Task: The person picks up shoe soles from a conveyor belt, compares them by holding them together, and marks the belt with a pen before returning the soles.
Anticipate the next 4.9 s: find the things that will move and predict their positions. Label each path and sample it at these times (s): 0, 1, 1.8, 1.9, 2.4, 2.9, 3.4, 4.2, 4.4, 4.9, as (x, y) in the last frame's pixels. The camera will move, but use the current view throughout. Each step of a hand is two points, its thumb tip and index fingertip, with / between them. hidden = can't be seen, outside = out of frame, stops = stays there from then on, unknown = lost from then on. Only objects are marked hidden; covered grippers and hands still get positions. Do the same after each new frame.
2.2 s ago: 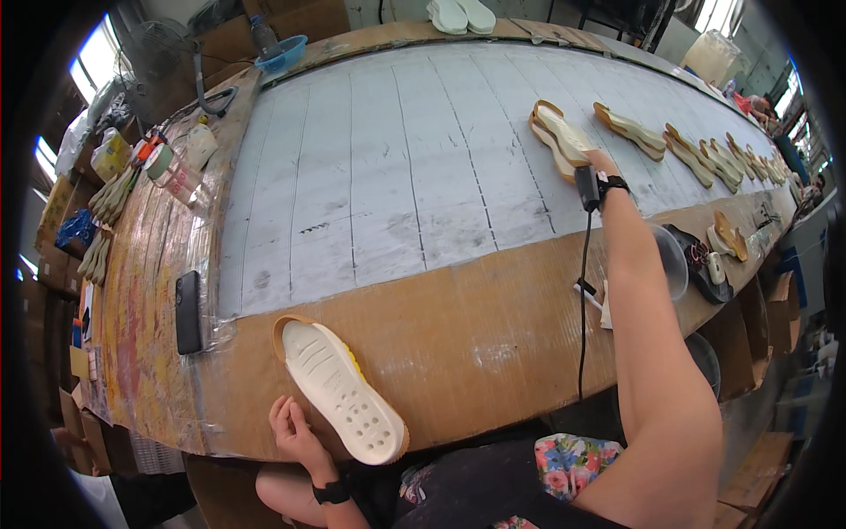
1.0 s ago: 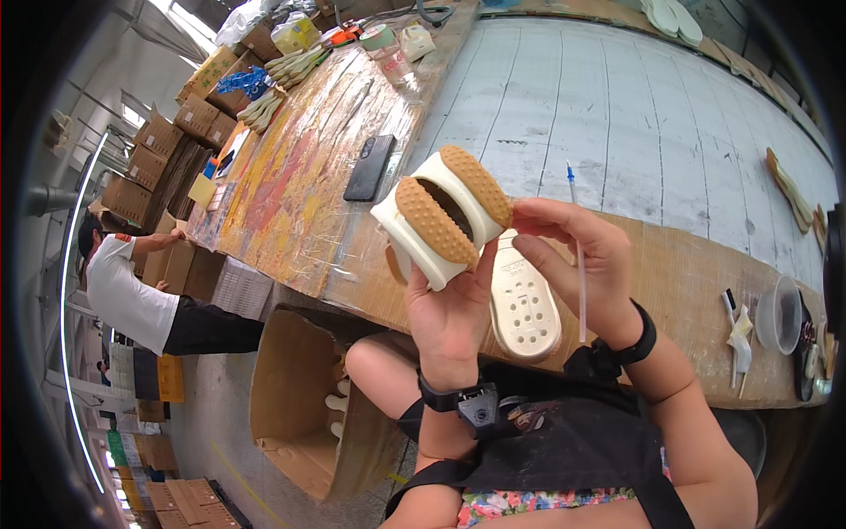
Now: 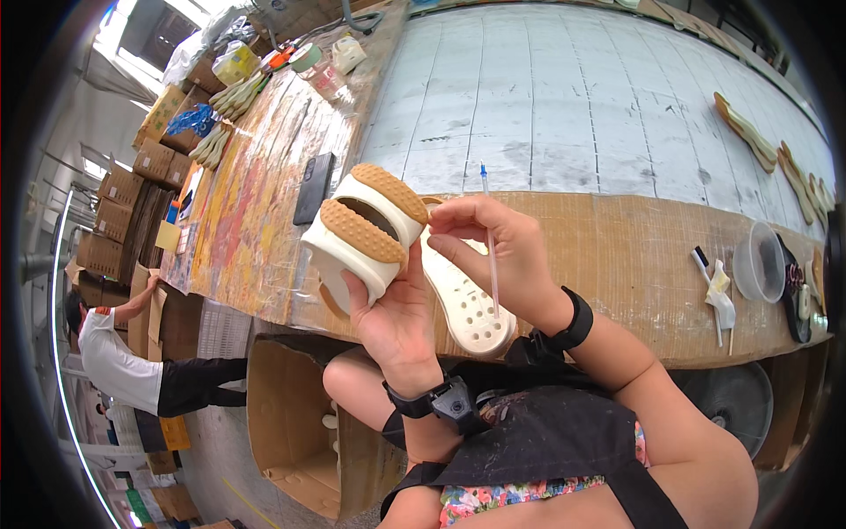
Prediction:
pair of cream and tan shoe soles: (364, 235) (357, 267) (350, 261) (343, 273) (381, 310) (416, 304) (439, 304) (331, 420) (266, 457) hidden
pair of cream and tan shoe soles: (465, 294) (465, 294) (465, 294) (465, 294) (465, 294) (478, 270) (484, 287) (350, 361) (252, 413) hidden
thin white pen with blue tip: (490, 241) (517, 237) (561, 240) (584, 222) (519, 267) (518, 299) (503, 298) (479, 339) (476, 321) (505, 235)
left hand: (342, 268)/(359, 233) (337, 305)/(339, 257) (326, 304)/(332, 265) (316, 307)/(322, 274) (353, 311)/(373, 286) (400, 323)/(421, 298) (418, 298)/(441, 287) (322, 470)/(312, 440) (259, 460)/(251, 434) (359, 316)/(359, 299)
right hand: (440, 236)/(438, 216) (463, 229)/(463, 214) (527, 208)/(522, 201) (574, 200)/(570, 193) (490, 268)/(487, 237) (491, 287)/(499, 246) (470, 307)/(478, 251) (453, 361)/(426, 327) (455, 347)/(428, 319) (488, 234)/(478, 215)

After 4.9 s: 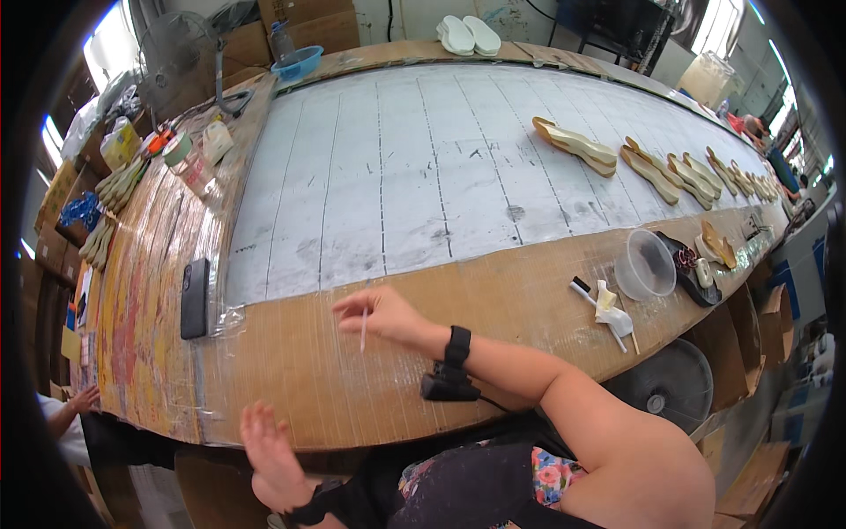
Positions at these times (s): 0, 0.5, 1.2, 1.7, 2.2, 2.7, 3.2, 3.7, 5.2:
pair of cream and tan shoe soles: (576, 145) (576, 145) (576, 145) (576, 145) (576, 145) (564, 140) (497, 131) (321, 336) (404, 332)
thin white pen with blue tip: (364, 324) (415, 266) (404, 279) hidden hidden hidden hidden hidden hidden
left hand: (252, 425)/(248, 407) (342, 338)/(339, 326) (315, 340)/(315, 325) (317, 347)/(317, 330) (322, 346)/(321, 330) (316, 353)/(319, 336) (372, 330)/(355, 312) (306, 347)/(320, 311) (413, 396)/(374, 360)
right hand: (347, 327)/(335, 310) (415, 261)/(400, 245) (402, 263)/(394, 261) (402, 255)/(399, 260) (502, 165)/(499, 163) (603, 145)/(614, 161) (526, 153)/(516, 153) (383, 372)/(401, 276) (440, 328)/(411, 339)

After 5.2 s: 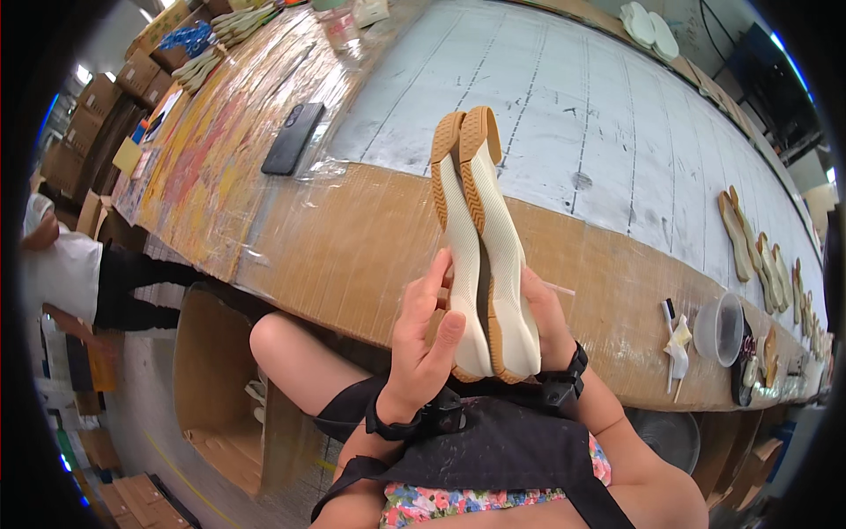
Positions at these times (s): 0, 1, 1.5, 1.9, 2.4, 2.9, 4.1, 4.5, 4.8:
pair of cream and tan shoe soles: (482, 245) (236, 377) hidden hidden hidden hidden hidden hidden hidden
thin white pen with blue tip: hidden (596, 263) hidden hidden hidden hidden (549, 244) (567, 216) (565, 216)
left hand: (460, 313)/(437, 260) (263, 338)/(237, 324) (425, 293)/(402, 267) (427, 297)/(408, 273) (432, 297)/(411, 272) unknown
right hand: (514, 262)/(478, 260) (550, 211)/(496, 202) (704, 398)/(707, 401) (707, 405)/(701, 394) (712, 379)/(703, 377) (679, 342)/(662, 333) (537, 280)/(546, 203) (551, 219)/(553, 205) (553, 209)/(549, 200)

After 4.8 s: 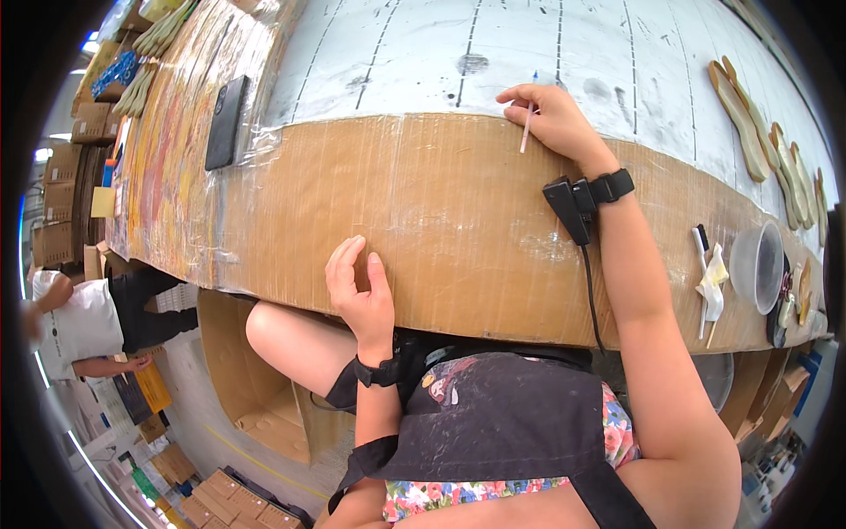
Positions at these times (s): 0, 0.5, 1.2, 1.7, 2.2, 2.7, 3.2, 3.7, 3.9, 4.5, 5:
pair of cream and tan shoe soles: (740, 119) (740, 119) (740, 119) (740, 119) (740, 119) (740, 119) (740, 119) (708, 90) (730, 87) (701, 75) (310, 168)
thin white pen with blue tip: (529, 116) (519, 115) (550, 100) (553, 96) (549, 97) (545, 99) (703, 81) hidden hidden hidden (565, 162)
left hand: (371, 258)/(361, 242) (372, 256)/(362, 241) (376, 259)/(366, 242) (374, 258)/(364, 241) (375, 257)/(365, 240) (372, 257)/(361, 240) (381, 261)/(379, 254) (375, 270)/(373, 265) (381, 270)/(379, 265) (390, 270)/(386, 263) (331, 208)/(345, 152)
right hand: (510, 111)/(503, 100) (503, 99)/(494, 93) (527, 85)/(525, 76) (535, 80)/(526, 70) (529, 88)/(523, 77) (530, 75)/(517, 78) (712, 70)/(710, 73) (762, 125)/(759, 142) (767, 134)/(763, 141) (709, 100)/(701, 102) (516, 170)/(516, 93)

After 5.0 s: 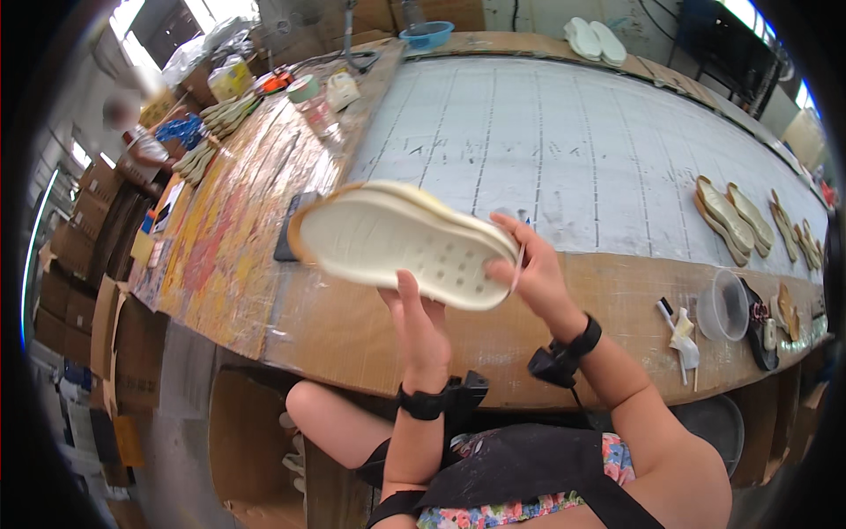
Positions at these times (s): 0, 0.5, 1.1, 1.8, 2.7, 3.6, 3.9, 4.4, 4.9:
pair of cream and tan shoe soles: (403, 245) (392, 296) (429, 315) (244, 452) hidden hidden hidden hidden hidden
thin white pen with blue tip: (520, 258) (507, 336) (508, 315) (518, 317) (517, 260) (511, 255) (514, 256) (520, 258) (526, 254)
left hand: (396, 276)/(398, 255) (375, 304)/(392, 271) (422, 333)/(426, 306) (227, 463)/(220, 434) (448, 247)/(449, 241) stops
right hand: (492, 263)/(493, 223) (470, 348)/(467, 291) (469, 306)/(449, 266) (484, 303)/(469, 293) (510, 240)/(507, 235) (516, 244)/(515, 246) (517, 244)/(518, 248) (520, 240)/(523, 249) (522, 237)/(524, 244)

